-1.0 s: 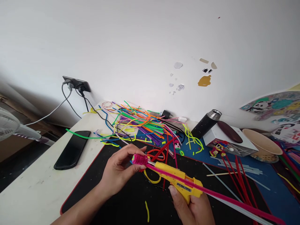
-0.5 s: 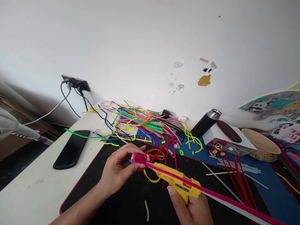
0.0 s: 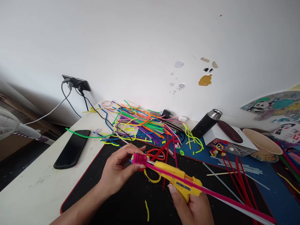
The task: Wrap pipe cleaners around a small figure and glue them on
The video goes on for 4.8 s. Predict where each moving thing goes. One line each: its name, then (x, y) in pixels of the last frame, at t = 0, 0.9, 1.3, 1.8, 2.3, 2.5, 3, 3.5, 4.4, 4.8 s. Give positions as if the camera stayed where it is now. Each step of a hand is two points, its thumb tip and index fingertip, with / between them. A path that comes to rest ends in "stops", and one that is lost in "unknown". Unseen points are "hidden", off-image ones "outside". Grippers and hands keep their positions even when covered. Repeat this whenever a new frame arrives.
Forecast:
yellow hot glue gun: (180, 182) (180, 179) (195, 174) (197, 178) (193, 176) (199, 180) stops
small figure wrapped in pink pipe cleaner: (139, 159) (140, 158) (135, 148) (145, 154) (148, 157) (151, 164) (154, 170) (157, 175) (154, 172) (154, 171)
left hand: (144, 165)/(144, 156) (144, 161)/(145, 155) (141, 153)/(137, 147) (150, 160)/(146, 152) (153, 163)/(150, 157) (157, 171)/(153, 164) (161, 180)/(158, 170) (163, 186)/(161, 175) (162, 181)/(159, 173) (158, 177)/(156, 170)
right hand: (171, 185)/(175, 202) (170, 184)/(172, 197) (194, 174)/(184, 178) (196, 174)/(185, 179) (188, 183)/(185, 189) (175, 178)/(169, 167) (172, 164)/(167, 173) (169, 161)/(166, 173) (161, 159)/(160, 172) (161, 158)/(159, 171)

